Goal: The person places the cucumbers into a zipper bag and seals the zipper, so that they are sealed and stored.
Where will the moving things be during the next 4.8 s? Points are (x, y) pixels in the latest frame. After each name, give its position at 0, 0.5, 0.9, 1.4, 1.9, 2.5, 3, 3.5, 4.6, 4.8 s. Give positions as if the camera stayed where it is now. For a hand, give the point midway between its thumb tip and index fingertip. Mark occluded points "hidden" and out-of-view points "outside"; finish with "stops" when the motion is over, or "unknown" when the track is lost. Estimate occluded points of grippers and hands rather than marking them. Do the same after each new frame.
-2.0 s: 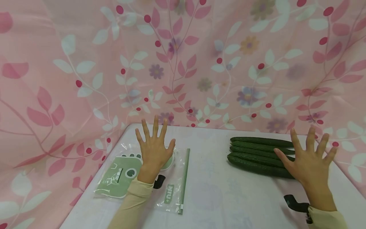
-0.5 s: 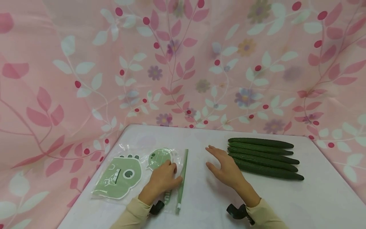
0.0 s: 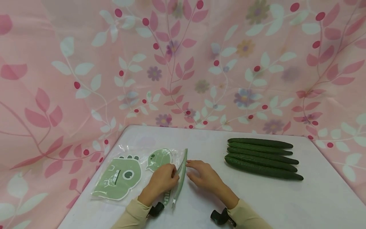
left hand: (174, 178) (173, 175) (177, 169) (168, 169) (165, 162) (163, 159) (166, 162) (165, 161) stops
right hand: (186, 170) (180, 175) (178, 175) (179, 175) (179, 174) (180, 173) (181, 173) (192, 167) (258, 156) (265, 156)

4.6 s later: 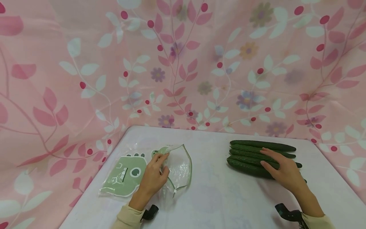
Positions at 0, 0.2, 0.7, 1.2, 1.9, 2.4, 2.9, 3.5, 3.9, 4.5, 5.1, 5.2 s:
long green cucumber: (262, 172) (262, 172) (262, 172) (262, 172) (265, 174) (264, 175) (264, 174) (258, 169) (253, 167) (236, 167) (215, 167) (211, 167)
right hand: (261, 158) (267, 158) (279, 164) (287, 173) (286, 180) (283, 182) (282, 180) (275, 176) (270, 173) (255, 171) (233, 170) (230, 170)

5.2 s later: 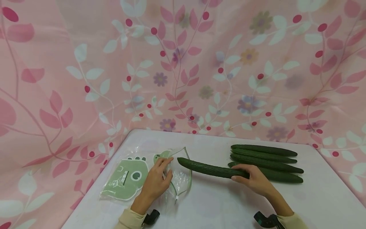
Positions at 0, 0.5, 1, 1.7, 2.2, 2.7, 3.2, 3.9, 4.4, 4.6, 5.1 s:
long green cucumber: (212, 170) (200, 169) (193, 169) (189, 167) (185, 168) (178, 166) (174, 167) (176, 172) (177, 170) (176, 170) (168, 162)
right hand: (231, 174) (217, 174) (209, 174) (204, 175) (201, 176) (191, 173) (186, 174) (193, 183) (196, 182) (193, 179) (186, 175)

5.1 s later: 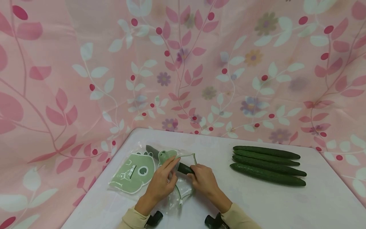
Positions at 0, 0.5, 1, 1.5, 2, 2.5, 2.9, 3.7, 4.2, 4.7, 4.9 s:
long green cucumber: (170, 162) (166, 159) (162, 158) (161, 159) (165, 159) stops
right hand: (188, 175) (183, 173) (179, 170) (183, 170) (187, 178) (185, 178) (189, 177) (196, 167) (239, 163) (274, 169) (280, 170)

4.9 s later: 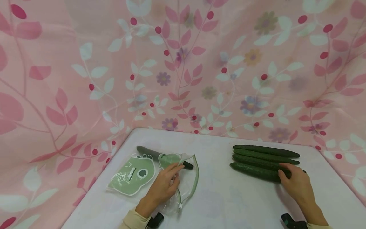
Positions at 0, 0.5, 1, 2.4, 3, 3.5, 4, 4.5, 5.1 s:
long green cucumber: (266, 174) (266, 174) (265, 175) (266, 177) (258, 170) (243, 172) (218, 176) (199, 177) (186, 174)
right hand: (280, 169) (283, 174) (282, 180) (281, 184) (273, 177) (259, 178) (236, 180) (216, 182) (200, 179)

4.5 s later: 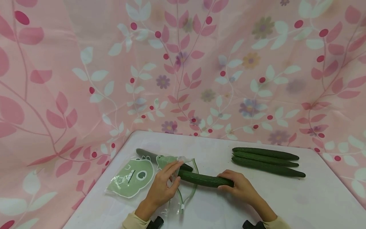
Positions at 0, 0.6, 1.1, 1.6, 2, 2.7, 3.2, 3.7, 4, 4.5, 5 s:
long green cucumber: (198, 179) (185, 176) (178, 174) (178, 174) (177, 175) (180, 178) (180, 174) (178, 173) stops
right hand: (215, 184) (199, 182) (189, 181) (182, 179) (181, 181) (192, 185) (189, 179) (181, 177) (180, 174) (180, 173) (187, 177)

